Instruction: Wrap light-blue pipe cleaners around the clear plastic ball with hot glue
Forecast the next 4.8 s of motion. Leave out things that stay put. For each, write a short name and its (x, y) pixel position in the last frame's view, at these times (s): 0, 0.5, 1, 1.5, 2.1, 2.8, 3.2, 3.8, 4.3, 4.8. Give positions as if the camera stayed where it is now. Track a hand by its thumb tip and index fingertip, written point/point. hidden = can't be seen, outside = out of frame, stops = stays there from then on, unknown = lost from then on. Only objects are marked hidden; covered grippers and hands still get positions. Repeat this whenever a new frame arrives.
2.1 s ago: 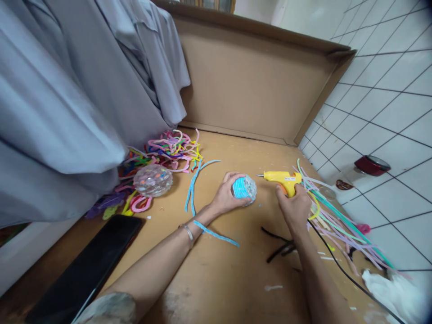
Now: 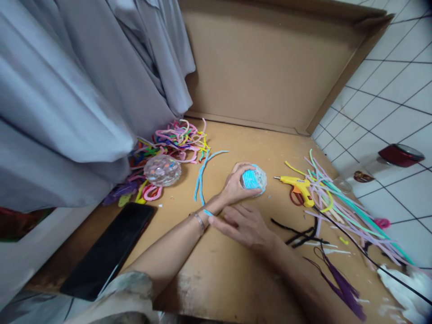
light-blue pipe cleaner: (209, 214) (244, 235) (270, 210) (276, 205) (274, 207) (260, 208) (259, 208) (257, 206) (261, 205) (269, 206)
left hand: (261, 192)/(256, 170) (260, 191)/(257, 171) (260, 194)/(258, 174) (261, 196)/(261, 175) stops
right hand: (225, 222)/(212, 220) (243, 212)/(234, 210) (271, 188)/(264, 187) (270, 186)/(264, 183) (269, 186)/(262, 185) (267, 190)/(258, 188) (266, 190)/(258, 187) (266, 190)/(257, 186) (267, 187)/(258, 186) (268, 186)/(260, 187)

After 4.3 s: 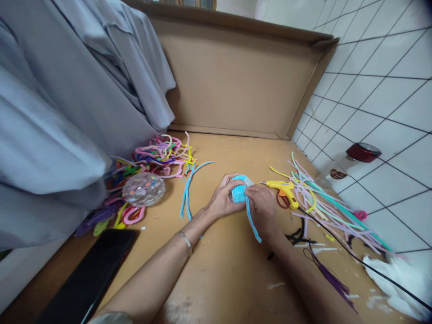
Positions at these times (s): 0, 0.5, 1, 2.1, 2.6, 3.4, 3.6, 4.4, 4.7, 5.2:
light-blue pipe cleaner: (248, 212) (257, 212) (258, 212) (257, 213) (256, 212) (257, 212) (258, 211) (250, 210) (249, 209) (251, 214)
right hand: (251, 195)/(242, 195) (252, 193)/(244, 196) (251, 194)/(244, 195) (251, 195)/(244, 195) (252, 195)/(244, 195) (252, 196)/(244, 194) (251, 196)/(245, 195) (250, 195)/(244, 191) (251, 194)/(246, 190) (255, 192)/(248, 188)

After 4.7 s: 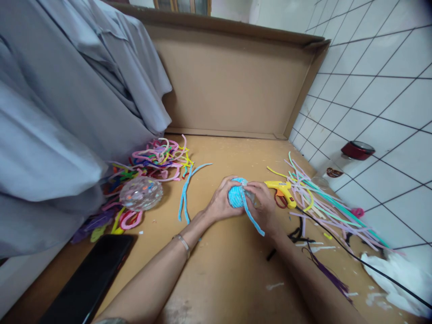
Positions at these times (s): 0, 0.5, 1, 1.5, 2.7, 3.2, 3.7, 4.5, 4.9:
yellow hot glue gun: (281, 188) (281, 188) (281, 188) (281, 188) (281, 188) (281, 188) (281, 188) (284, 178) (272, 175)
light-blue pipe cleaner: (246, 210) (248, 214) (248, 216) (251, 221) (251, 223) (252, 223) (244, 207) (234, 200) (236, 201)
left hand: (244, 209)/(241, 186) (244, 212)/(243, 188) (244, 213)/(245, 189) (246, 215)/(247, 192) (247, 215)/(249, 192) (248, 216)/(250, 193) (244, 208)/(239, 185) (239, 197)/(229, 179) (240, 200)/(232, 180)
right hand: (248, 195)/(242, 191) (252, 193)/(245, 189) (249, 191)/(244, 185) (247, 192)/(248, 187) (247, 193)/(250, 187) (248, 193)/(250, 187) (260, 184)/(258, 181) (282, 184)/(291, 185) (269, 181)/(278, 181)

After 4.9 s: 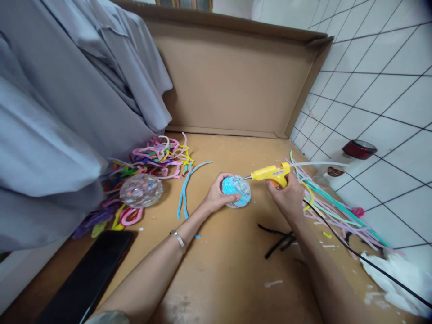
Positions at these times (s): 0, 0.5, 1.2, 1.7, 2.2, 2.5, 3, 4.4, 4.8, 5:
yellow hot glue gun: (271, 174) (265, 175) (264, 175) (264, 175) (264, 175) (264, 175) (264, 175) (272, 174) (270, 182) (269, 185)
light-blue pipe cleaner: (235, 199) (235, 200) (237, 198) (237, 199) (237, 197) (237, 197) (237, 198) (239, 198) (239, 201) (244, 203)

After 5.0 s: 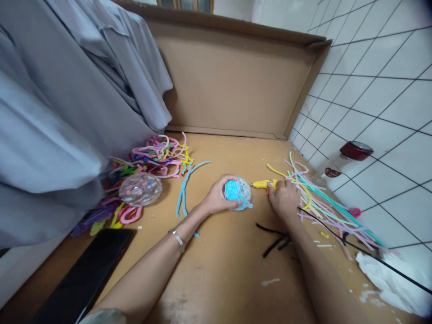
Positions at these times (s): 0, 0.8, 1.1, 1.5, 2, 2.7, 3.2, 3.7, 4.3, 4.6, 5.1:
light-blue pipe cleaner: (242, 202) (252, 206) (247, 196) (245, 196) (244, 197) (244, 198) (245, 199) (246, 199) (245, 199) (245, 198) (245, 195)
left hand: (241, 204)/(238, 182) (243, 208)/(245, 185) (242, 207)/(244, 185) (241, 206)/(242, 184) (241, 207)/(243, 184) (241, 207)/(243, 185) (241, 208)/(243, 185) (243, 206)/(243, 182) (242, 205)/(245, 186) (242, 206)/(246, 185) (247, 215)/(246, 185)
right hand: (270, 184)/(273, 187) (247, 191)/(252, 204) (243, 197)/(246, 199) (246, 193)/(244, 190) stops

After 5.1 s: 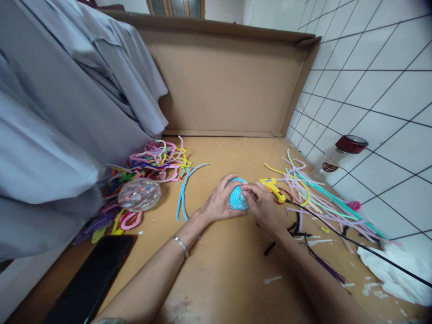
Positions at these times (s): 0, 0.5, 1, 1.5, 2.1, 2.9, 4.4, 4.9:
light-blue pipe cleaner: (243, 194) (248, 206) (247, 209) (244, 205) stops
left hand: (246, 215)/(243, 185) (245, 212)/(242, 186) (244, 214)/(242, 189) (242, 210)/(238, 184) (244, 207)/(243, 185) (241, 207)/(239, 185) stops
right hand: (245, 192)/(240, 191) (251, 186)/(247, 171) (252, 185)/(242, 179) (249, 189)/(240, 178) (256, 176)/(248, 167) (249, 186)/(240, 174) (249, 183)/(240, 177) (260, 182)/(260, 171)

